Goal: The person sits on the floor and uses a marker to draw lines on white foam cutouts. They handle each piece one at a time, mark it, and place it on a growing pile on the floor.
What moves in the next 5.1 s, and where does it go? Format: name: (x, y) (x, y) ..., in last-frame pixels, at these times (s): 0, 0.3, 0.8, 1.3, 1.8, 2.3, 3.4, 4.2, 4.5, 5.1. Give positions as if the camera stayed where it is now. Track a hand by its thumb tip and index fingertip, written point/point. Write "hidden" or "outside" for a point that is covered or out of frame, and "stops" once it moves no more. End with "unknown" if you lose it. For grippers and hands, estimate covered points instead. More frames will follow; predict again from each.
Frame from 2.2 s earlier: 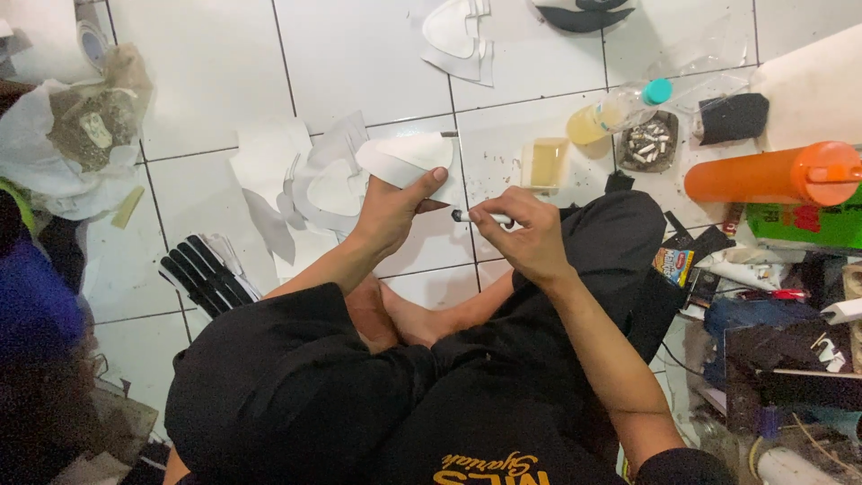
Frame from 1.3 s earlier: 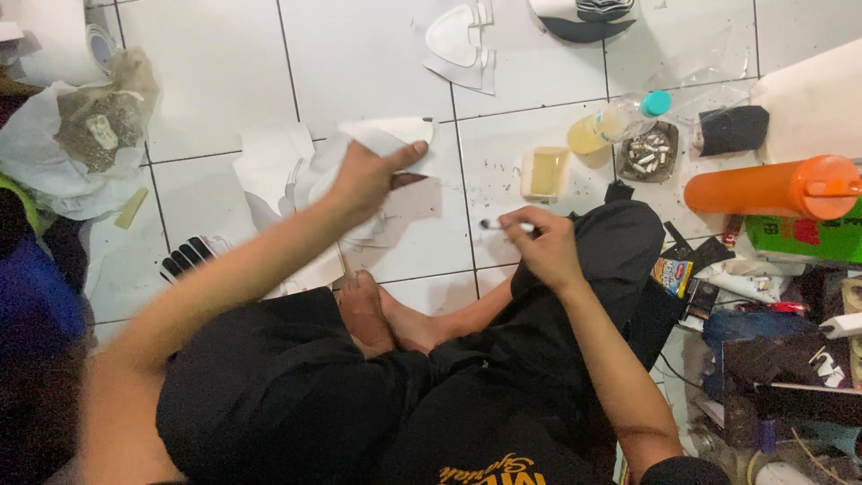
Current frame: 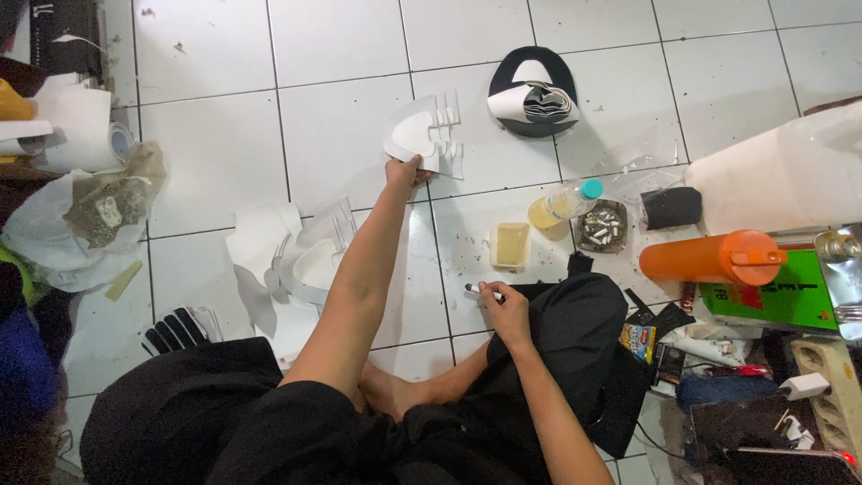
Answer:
white marker with dark tip: (483, 292) (483, 290) (507, 273) (529, 262) (519, 262) (530, 263) (556, 283) (524, 280) (493, 306) (483, 310)
white foam cutout: (416, 135) (417, 153) stops
white foam cutout: (314, 264) (314, 264) (314, 264) (314, 264) (334, 275) (334, 271) (407, 369) (418, 361) (411, 388) (409, 384)
left hand: (419, 157)/(413, 162) (420, 159)/(412, 169) (219, 121)/(212, 125) (349, 272)/(334, 242) (343, 272)/(324, 239) (329, 262)/(315, 246) (435, 306)/(444, 311) (424, 303)/(436, 306) (434, 317)/(443, 315) (437, 318)/(443, 323)
right hand: (481, 286)/(481, 294) (480, 282)/(480, 290) (506, 268)/(502, 265) (520, 262)/(525, 255) (512, 262)/(517, 259) (523, 263)/(529, 261) (552, 283)/(551, 275) (533, 272)/(516, 284) (486, 310)/(488, 293) (471, 313)/(474, 308)

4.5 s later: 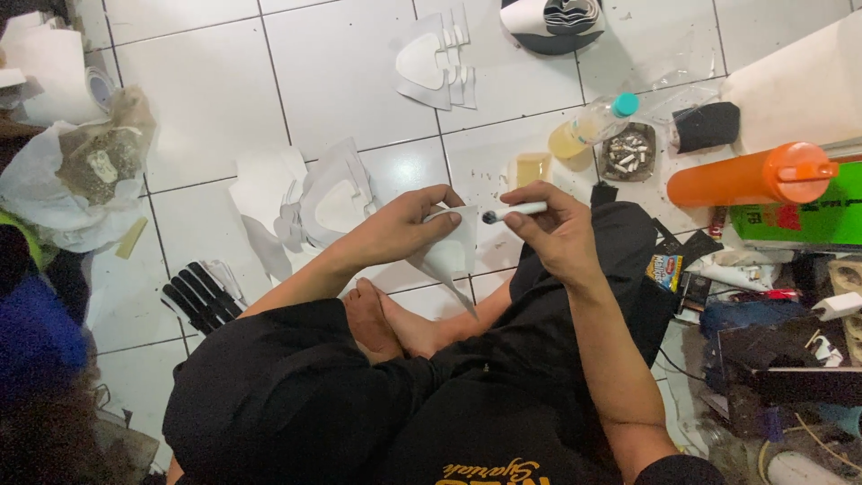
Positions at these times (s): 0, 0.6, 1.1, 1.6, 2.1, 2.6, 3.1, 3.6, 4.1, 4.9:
white marker with dark tip: (515, 210) (505, 214) (504, 214) (497, 240) (494, 258) (510, 246) (498, 242) (499, 253) (497, 241) (510, 234)
white foam cutout: (446, 252) (448, 255) (450, 258) (444, 254) (430, 267) (423, 268) (422, 279) (422, 276) (419, 278) (425, 271)
left hand: (455, 220)/(463, 221) (457, 221)/(463, 230) (462, 225)/(468, 233) (454, 210)/(456, 222) (439, 196)/(446, 202) (450, 205)/(452, 209) (452, 214)/(453, 225) (454, 214)/(455, 229) (456, 216)/(456, 237) (467, 222)/(473, 239)
right hand: (508, 214)/(509, 197) (492, 218)/(495, 214) (489, 218)/(491, 211) (480, 246)/(483, 236) (475, 266)/(476, 255) (490, 249)/(492, 236) (481, 245)/(482, 237) (481, 260)/(480, 251) (477, 249)/(477, 239) (489, 239)/(490, 228)

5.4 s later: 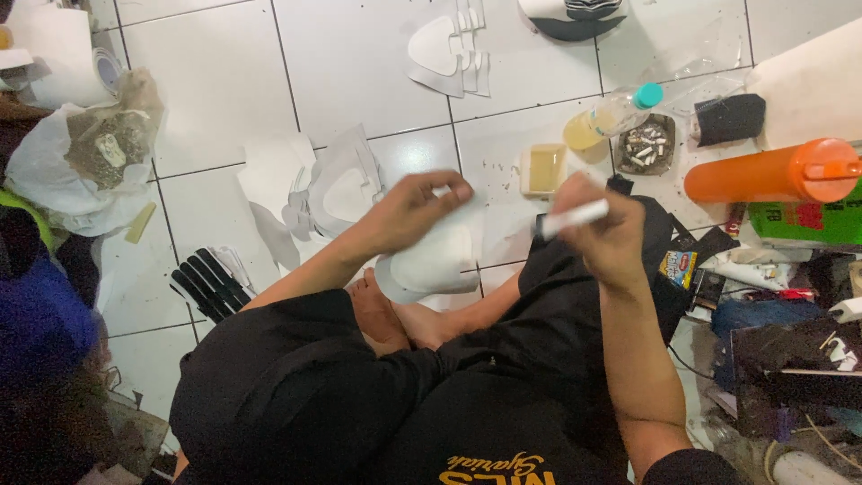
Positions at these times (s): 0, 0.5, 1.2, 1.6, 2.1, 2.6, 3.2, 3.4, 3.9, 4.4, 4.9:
white marker with dark tip: (571, 218) (500, 265) (479, 227) (555, 164) (542, 168) (541, 195) (554, 196) (554, 184) (514, 177) (506, 175) (491, 192)
white foam cutout: (434, 252) (423, 200) (428, 191) (408, 158) (398, 151) (409, 153) (414, 155) (418, 159) (431, 168) stops
left hand: (467, 190)/(474, 198) (380, 126)/(442, 148) (405, 192)/(455, 175) (422, 178)/(414, 151) (422, 172)/(412, 136) (423, 171)/(422, 134) (424, 168)/(424, 140) (430, 183)/(427, 153) (462, 183)/(445, 151) (463, 190)/(448, 154) (456, 186)/(440, 153)
right hand: (557, 227)/(553, 219) (488, 281)/(486, 272) (466, 239)/(464, 229) (544, 173)/(545, 161) (537, 171)/(538, 168) (537, 196)/(542, 191) (550, 192)/(556, 201) (555, 180)/(550, 184) (500, 179)/(508, 165) (492, 174)/(499, 166) (476, 195)/(482, 182)

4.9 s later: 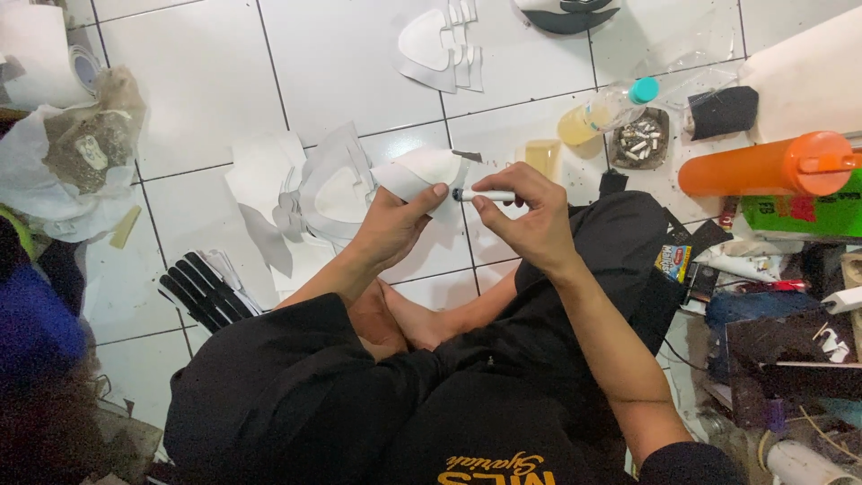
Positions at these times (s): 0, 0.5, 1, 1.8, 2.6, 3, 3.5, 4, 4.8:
white marker with dark tip: (485, 195) (485, 190) (478, 210) (480, 214) (490, 171) (543, 146) (540, 181) (541, 185) (545, 162)
white foam cutout: (422, 171) (424, 176) (418, 174) (419, 174) (421, 176) (407, 159) outside (415, 37) (403, 55)
left hand: (448, 188)/(432, 154) (452, 190)/(435, 162) (446, 186)/(429, 165) (445, 184)/(428, 165) (448, 193)/(434, 163) (422, 161)/(413, 150) outside (429, 54)/(418, 63) (405, 133)/(404, 137)
right hand: (470, 198)/(475, 185) (472, 194)/(474, 180) (470, 211)/(463, 204) (473, 218)/(466, 209) (480, 175)/(480, 162) (528, 144)/(536, 135) (532, 186)/(532, 172) (533, 186)/(536, 179) (538, 166)/(543, 157)

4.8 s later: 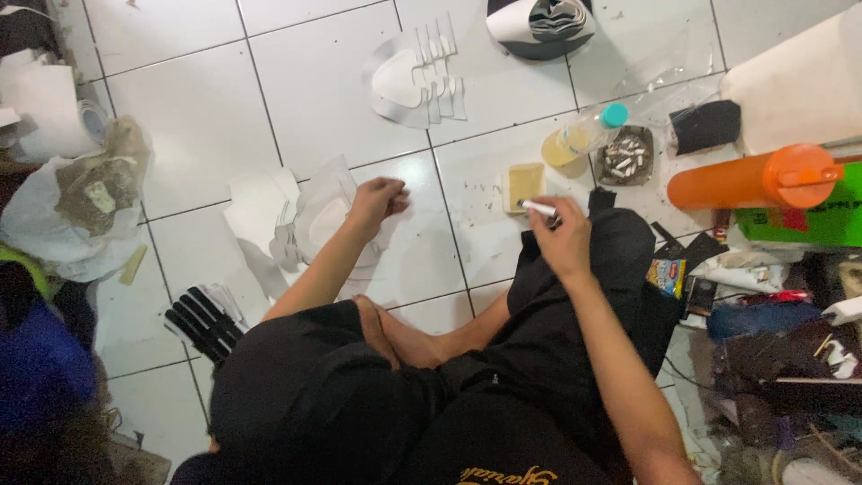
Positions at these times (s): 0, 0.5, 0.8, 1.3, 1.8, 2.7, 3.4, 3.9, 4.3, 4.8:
white marker with dark tip: (537, 207) (530, 220) (527, 221) (542, 235) (534, 270) (501, 327) (479, 331) (472, 352) (474, 361) (472, 380)
white foam cutout: (323, 222) (323, 222) (333, 250) (329, 250) (372, 335) (417, 371) (418, 378) (419, 371) (409, 366) (396, 370)
left hand: (402, 181)/(401, 183) (331, 244)/(315, 223) (339, 250)/(315, 220) (328, 257)/(318, 254) (387, 331)/(396, 312) (427, 327)/(444, 330) (424, 346)/(435, 347) (420, 334)/(428, 342) (420, 322)/(427, 329) (413, 307)/(420, 308)
right hand: (531, 211)/(535, 203) (524, 223)/(533, 213) (522, 223)/(525, 217) (536, 239)/(542, 233) (530, 266)/(539, 275) (489, 335)/(492, 316) (465, 337)/(463, 323) (462, 357)/(456, 347) (463, 365)/(457, 354) (460, 381)/(452, 380)

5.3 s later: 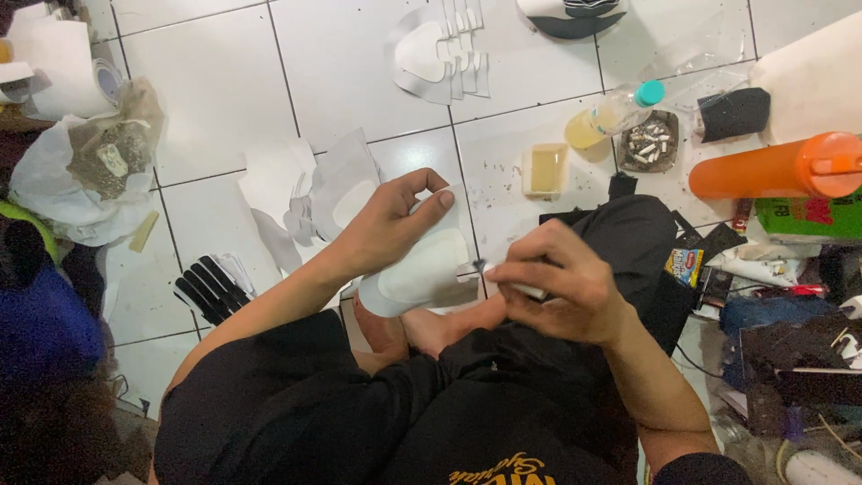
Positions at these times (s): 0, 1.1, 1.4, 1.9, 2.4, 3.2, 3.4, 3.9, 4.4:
white marker with dark tip: (512, 280) (510, 264) (506, 228) (529, 208) (506, 258) (525, 291) (479, 285) (444, 240) (551, 170)
white foam cutout: (422, 265) (425, 264) (428, 276) (428, 281) (423, 267) (414, 230) (411, 226) (417, 212) (400, 196)
left hand: (439, 196)/(445, 205) (440, 194)/(448, 205) (449, 212)/(456, 228) (455, 222)/(460, 235) (444, 199)/(452, 213) (422, 161)/(429, 177) (423, 159)/(434, 173) (371, 213)/(433, 185) (413, 206)/(402, 178)
right hand: (494, 282)/(491, 278) (494, 267)/(491, 260) (493, 230)/(490, 221) (516, 208)/(514, 195) (493, 261)/(489, 255) (519, 309)/(510, 299) (476, 295)/(467, 294) (437, 251)/(427, 244) (544, 175)/(550, 167)

